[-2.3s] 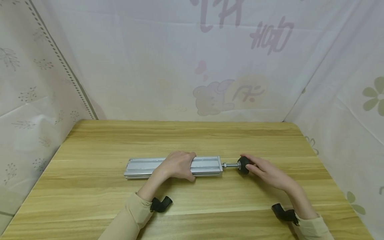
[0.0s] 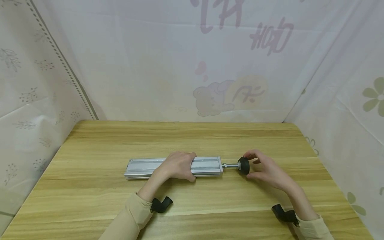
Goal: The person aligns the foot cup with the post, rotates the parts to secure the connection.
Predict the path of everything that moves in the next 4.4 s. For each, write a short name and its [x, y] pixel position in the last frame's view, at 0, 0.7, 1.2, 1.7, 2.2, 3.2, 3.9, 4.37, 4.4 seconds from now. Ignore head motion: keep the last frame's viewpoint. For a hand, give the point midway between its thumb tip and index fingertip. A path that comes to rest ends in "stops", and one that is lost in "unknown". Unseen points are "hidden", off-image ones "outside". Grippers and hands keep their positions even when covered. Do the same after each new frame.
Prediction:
right hand: [241, 167] [241, 159] [240, 162] [239, 169] [239, 160] [240, 167] [239, 159] [239, 169] [239, 169]

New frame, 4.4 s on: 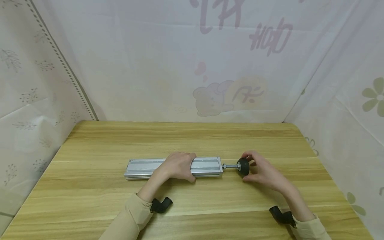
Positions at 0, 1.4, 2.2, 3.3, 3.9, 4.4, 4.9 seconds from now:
right hand: [239, 169] [239, 167] [239, 160] [238, 161] [238, 166] [239, 169] [239, 162]

